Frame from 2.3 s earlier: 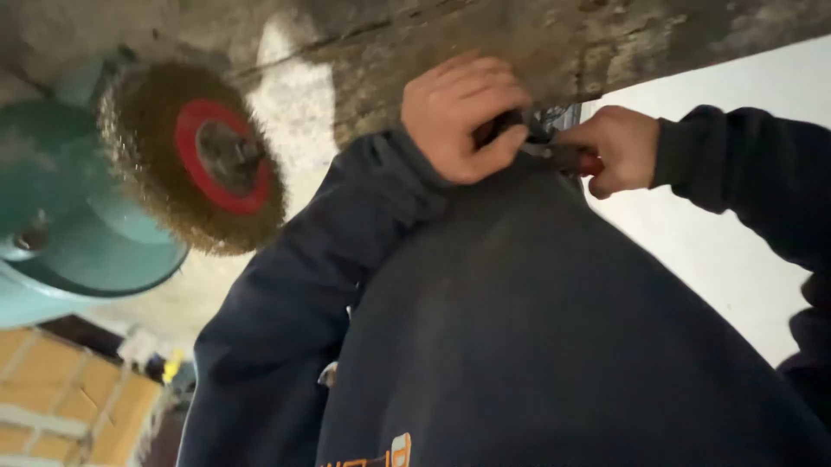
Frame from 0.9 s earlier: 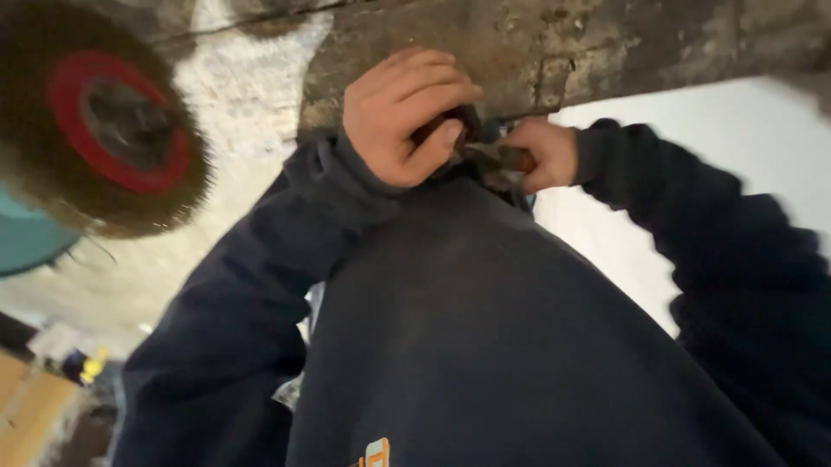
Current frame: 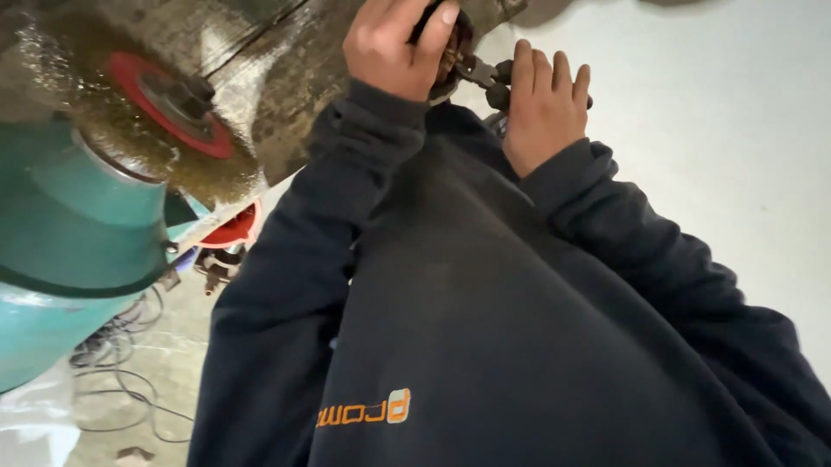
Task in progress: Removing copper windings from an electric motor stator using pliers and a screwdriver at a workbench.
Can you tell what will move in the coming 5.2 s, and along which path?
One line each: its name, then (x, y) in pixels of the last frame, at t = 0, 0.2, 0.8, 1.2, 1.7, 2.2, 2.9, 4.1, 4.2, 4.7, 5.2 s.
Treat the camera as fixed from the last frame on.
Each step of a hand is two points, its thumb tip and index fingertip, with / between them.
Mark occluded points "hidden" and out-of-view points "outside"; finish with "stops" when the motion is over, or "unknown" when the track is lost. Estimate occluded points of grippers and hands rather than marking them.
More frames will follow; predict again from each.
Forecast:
round motor stator with copper windings: (448, 49) (445, 54) outside (454, 7) (435, 21) (493, 36) (482, 3) outside outside outside outside
red and black handled pliers: (500, 82) (497, 85) (474, 96) (499, 82) (503, 118) outside outside stops
left hand: (445, 9)/outside (443, 7)/outside outside outside outside outside (507, 71)/outside (462, 47)/outside (456, 39)/outside (430, 28)/outside (455, 47)/outside
right hand: (521, 97)/(530, 47) (517, 99)/(518, 67) (512, 127)/(479, 131) (531, 98)/(505, 72) (518, 156)/(495, 123) outside (527, 27)/outside (396, 41)/(428, 12) (400, 30)/(429, 3) (443, 56)/(456, 45) (448, 80)/(448, 53)

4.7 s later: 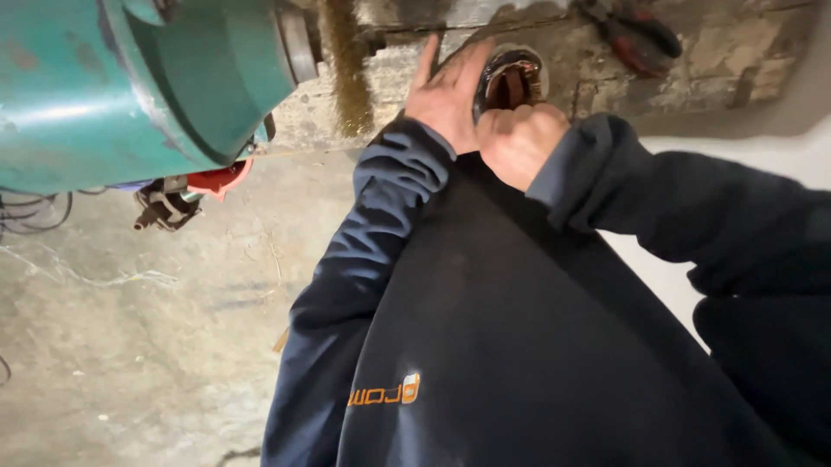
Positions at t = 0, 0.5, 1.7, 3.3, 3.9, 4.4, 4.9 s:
round motor stator with copper windings: (512, 80) (516, 92) (490, 119) (443, 121) hidden hidden (555, 45)
red and black handled pliers: (634, 32) (634, 32) (634, 32) (568, 124) (569, 123) (555, 112) (539, 136)
bundle of dark copper wire: hidden (515, 147) hidden (414, 116) hidden hidden hidden
left hand: (495, 116)/(486, 39) (505, 140)/(497, 40) (498, 166)/(459, 86) (475, 122)/(472, 97) unknown
right hand: (497, 141)/(511, 140) (504, 163)/(514, 144) (628, 77)/(628, 36) (599, 151)/(586, 94) (578, 128)/(612, 74) (576, 121)/(583, 80) (569, 162)/(548, 151)

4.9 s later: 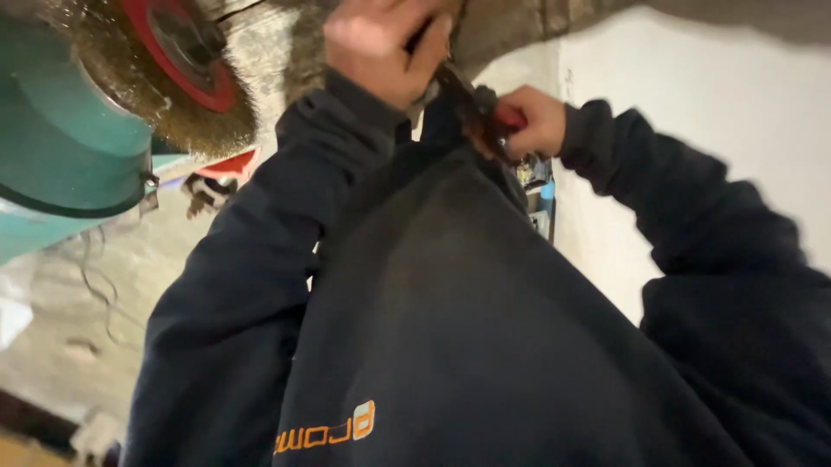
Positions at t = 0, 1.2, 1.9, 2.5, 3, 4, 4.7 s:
round motor stator with copper windings: (421, 39) (413, 49) (405, 71) (405, 78) (401, 57) (412, 87) (447, 60)
red and black handled pliers: (480, 114) (458, 125) (454, 114) (447, 164) (443, 119) (489, 133) outside
bundle of dark copper wire: hidden hidden (442, 13) outside outside (526, 4) outside
left hand: (445, 18)/(437, 4) (433, 28)/(432, 7) (412, 27)/outside (413, 22)/(413, 4) (414, 9)/outside (458, 76)/(454, 17) (547, 84)/(557, 36)
right hand: (508, 150)/(486, 137) (472, 176)/(441, 140) (456, 162)/(458, 96) (473, 192)/(424, 171) (439, 150)/(468, 77) (509, 171)/(474, 103) outside

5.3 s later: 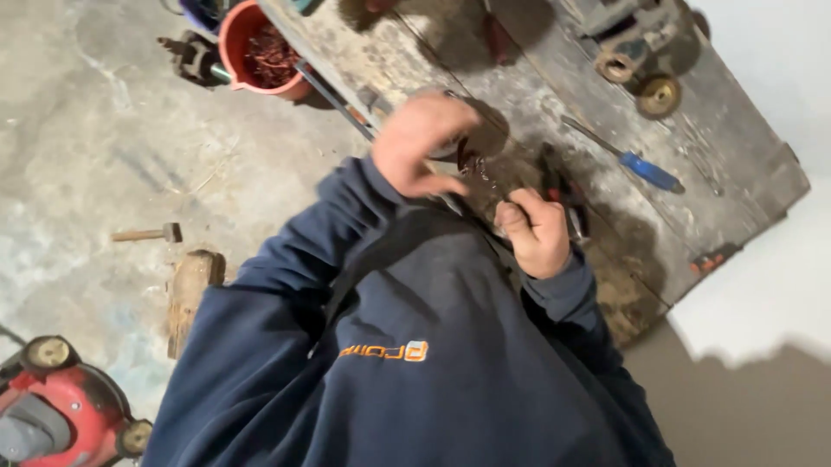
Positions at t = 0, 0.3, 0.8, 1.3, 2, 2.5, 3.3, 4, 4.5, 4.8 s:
round motor stator with copper windings: (448, 136) (426, 130) (573, 141) stops
bundle of dark copper wire: (480, 174) (531, 177) (536, 185) (444, 150) (403, 177) (401, 182) (352, 153) hidden hidden hidden
left hand: (467, 185)/(470, 118) (440, 159)/(449, 107) (520, 210)/(544, 147) (458, 157)/(464, 136) (413, 114)/(426, 119) (394, 122)/(420, 158) (348, 155)/(377, 148) (273, 49)/(266, 28) (375, 160)/(384, 153) (436, 169)/(444, 158)
right hand: (502, 207)/(506, 205) (578, 241)/(563, 244) (588, 248)/(550, 242) (475, 213)/(494, 172) (393, 211)/(426, 212) (404, 222)/(423, 221) (390, 172)/(396, 145) (461, 226)/(467, 218) (458, 225)/(467, 216) (528, 238)/(530, 232)

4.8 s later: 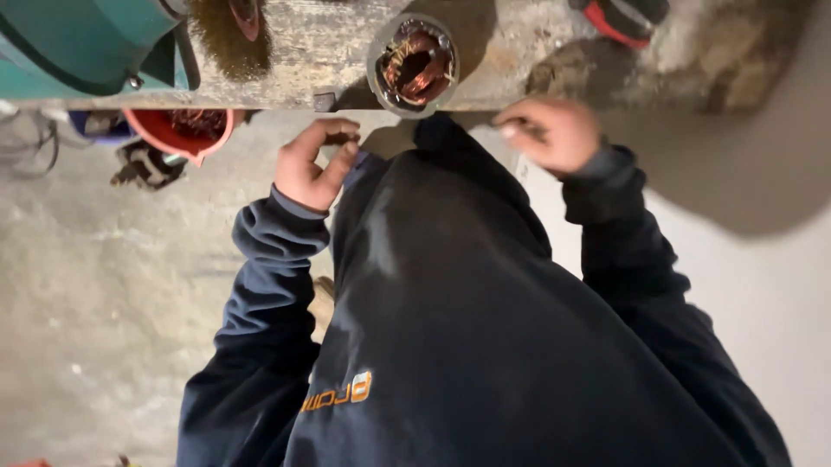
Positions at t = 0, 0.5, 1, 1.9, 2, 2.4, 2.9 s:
round motor stator with copper windings: (413, 65) (407, 90) (393, 81) (341, 65) (341, 65) (332, 71) (332, 77)
left hand: (352, 148)/(352, 130) (421, 127)/(394, 59) (409, 122)/(403, 109) (330, 117)/(318, 115) (348, 124)/(340, 108) (341, 124)/(343, 104) (295, 117)/(278, 106)
right hand: (506, 125)/(506, 114) (467, 105)/(469, 79) (433, 102)/(438, 78) (413, 58)/(419, 55) (395, 62)/(405, 59) (375, 74)/(384, 71) (428, 106)/(435, 96)

